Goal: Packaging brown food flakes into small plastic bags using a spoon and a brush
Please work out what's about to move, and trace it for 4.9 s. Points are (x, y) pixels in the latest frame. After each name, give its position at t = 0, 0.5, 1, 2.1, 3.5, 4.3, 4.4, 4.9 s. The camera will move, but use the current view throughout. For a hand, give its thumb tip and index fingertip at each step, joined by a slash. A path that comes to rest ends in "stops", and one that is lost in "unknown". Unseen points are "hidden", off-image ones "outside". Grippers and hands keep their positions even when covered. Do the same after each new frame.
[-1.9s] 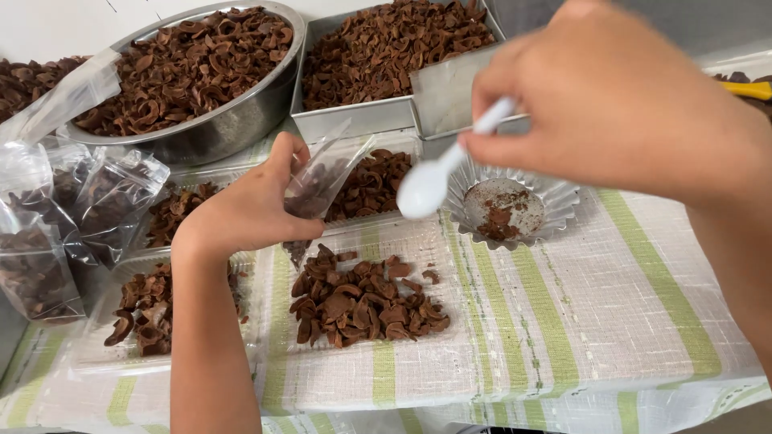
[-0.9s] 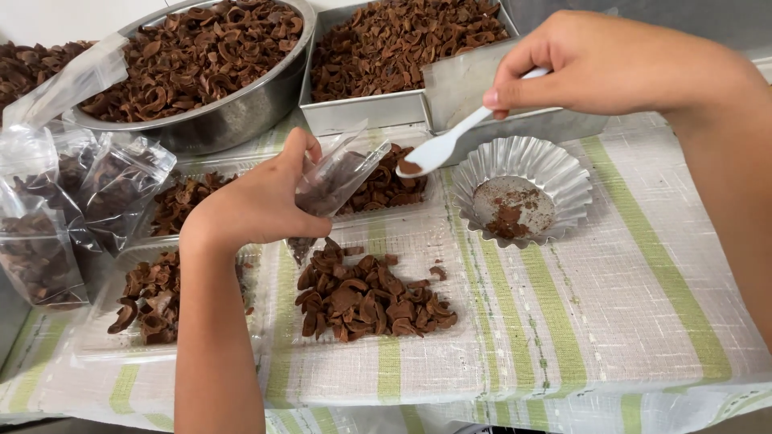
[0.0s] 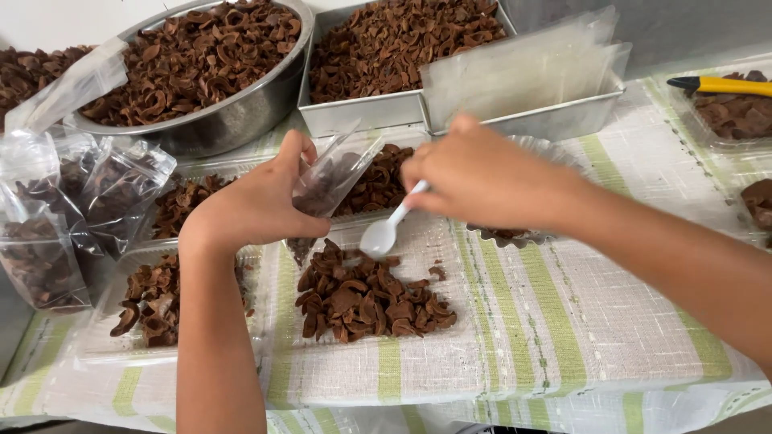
white plastic spoon: (396, 218) (446, 134) (469, 178) (421, 122) (481, 116) (405, 219) (421, 200) (439, 91)
small clear plastic bag of flakes: (329, 181) (333, 187) (324, 178) (334, 189) (336, 171) (336, 173) (336, 175) (344, 174)
left hand: (323, 231)/(314, 178) (317, 236)/(309, 183) (317, 226)/(309, 175) (320, 237)/(315, 181) (309, 226)/(319, 169) (308, 229)/(307, 175) (309, 230)/(307, 175) (314, 231)/(317, 178)
right hand: (410, 208)/(423, 207) (477, 107)/(493, 131) (474, 158)/(494, 156) (442, 108)/(450, 120) (510, 89)/(532, 93) (413, 193)/(438, 201) (432, 168)/(456, 181) (460, 63)/(490, 76)

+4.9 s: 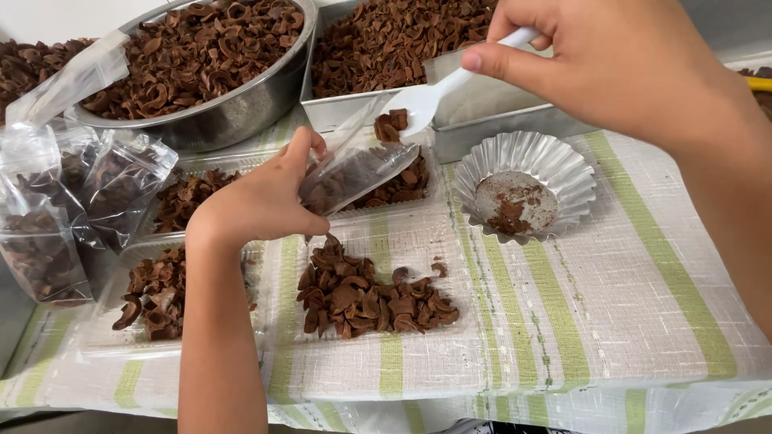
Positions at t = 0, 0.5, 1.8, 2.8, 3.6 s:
white plastic spoon: (449, 84) (463, 81) (462, 88) (438, 106) (373, 234)
small clear plastic bag of flakes: (350, 169) (341, 156) (344, 167) (329, 168) (337, 153)
left hand: (318, 227)/(322, 173) (321, 219)/(315, 166) (321, 223)/(316, 170) (321, 210)/(308, 168) (321, 201)/(297, 162)
right hand: (471, 55)/(501, 69) (490, 69)/(524, 86) (481, 64)/(513, 87) (477, 83)/(499, 107) (418, 212)/(398, 225)

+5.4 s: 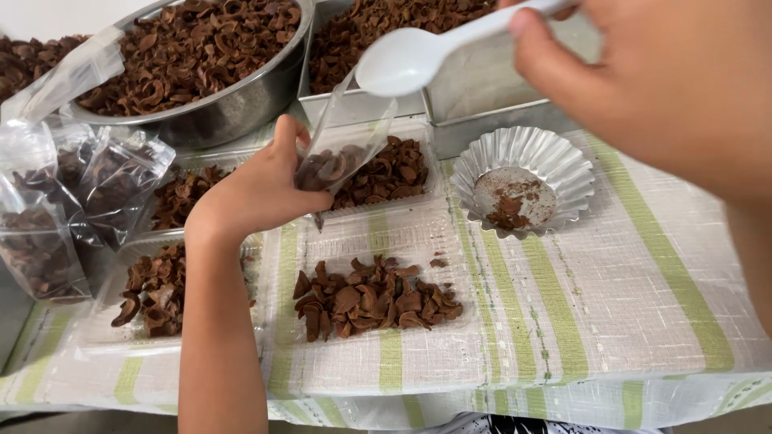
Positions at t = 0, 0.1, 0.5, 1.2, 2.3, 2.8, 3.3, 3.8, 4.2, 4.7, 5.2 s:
white plastic spoon: hidden (451, 120) (388, 234) (458, 104) (392, 246) (396, 244) (441, 125) (462, 70) (436, 232) (424, 207) (450, 95)
fluted metal tart mold: (522, 181) (522, 181) (522, 181) (522, 181) (522, 181) (523, 201) (512, 203) stops

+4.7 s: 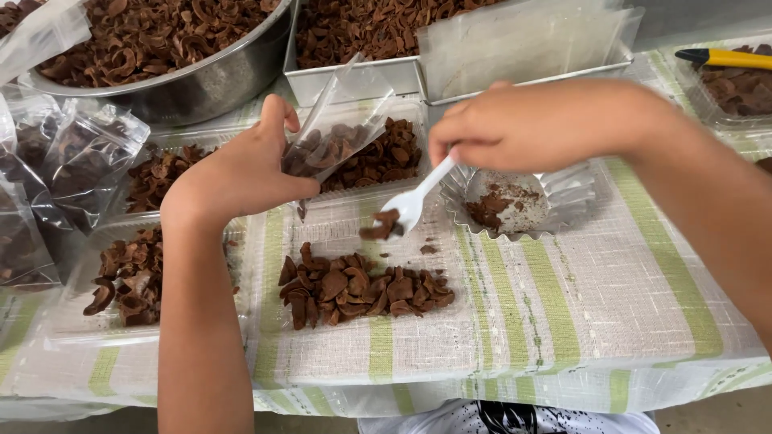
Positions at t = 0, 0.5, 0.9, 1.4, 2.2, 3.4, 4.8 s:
white plastic spoon: (423, 188) (454, 67) (432, 63) (473, 160) (440, 186) (420, 256) (449, 59)
right hand: (456, 159)/(456, 182) (512, 45)/(496, 64) (490, 60)/(468, 58) (490, 138)/(493, 146) (472, 154)/(474, 175) (456, 216)/(492, 219) (502, 47)/(496, 59)

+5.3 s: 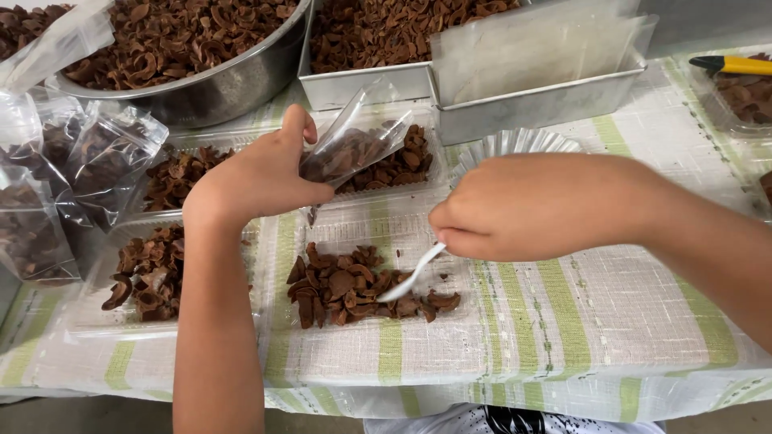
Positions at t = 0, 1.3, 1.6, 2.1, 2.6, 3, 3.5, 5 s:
white plastic spoon: (416, 272) (475, 101) (407, 210) (379, 211) (453, 65) (453, 115) (404, 257) (474, 86)
right hand: (445, 240)/(496, 246) (520, 93)/(507, 93) (438, 193)/(436, 206) (418, 192)/(414, 208) (501, 57)/(491, 60) (508, 96)/(498, 122) (446, 231)/(444, 249) (532, 65)/(537, 101)

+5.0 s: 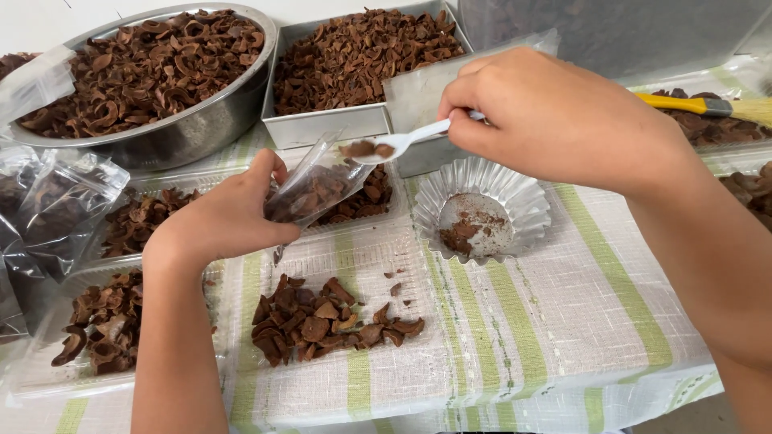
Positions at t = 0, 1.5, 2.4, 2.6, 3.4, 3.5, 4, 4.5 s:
white plastic spoon: (416, 135) (317, 306) (369, 265) (388, 297) (433, 311) (426, 311) (435, 267) (420, 213)
small clear plastic bag of flakes: (314, 188) (165, 101) (184, 105) (167, 115) (254, 112) (265, 170) (301, 221) (305, 218)
left hand: (293, 234)/(278, 197) (214, 110)/(179, 91) (155, 90)/(199, 80) (101, 79)/(193, 78) (274, 194)/(280, 144) (266, 222)/(278, 169) (260, 259)/(296, 202) (262, 257)/(302, 211)
right hand: (463, 117)/(472, 146) (354, 303)/(385, 319) (397, 246)/(449, 254) (409, 272)/(462, 273) (456, 298)/(474, 310) (446, 302)/(464, 310) (464, 262)/(458, 262) (465, 210)/(453, 219)

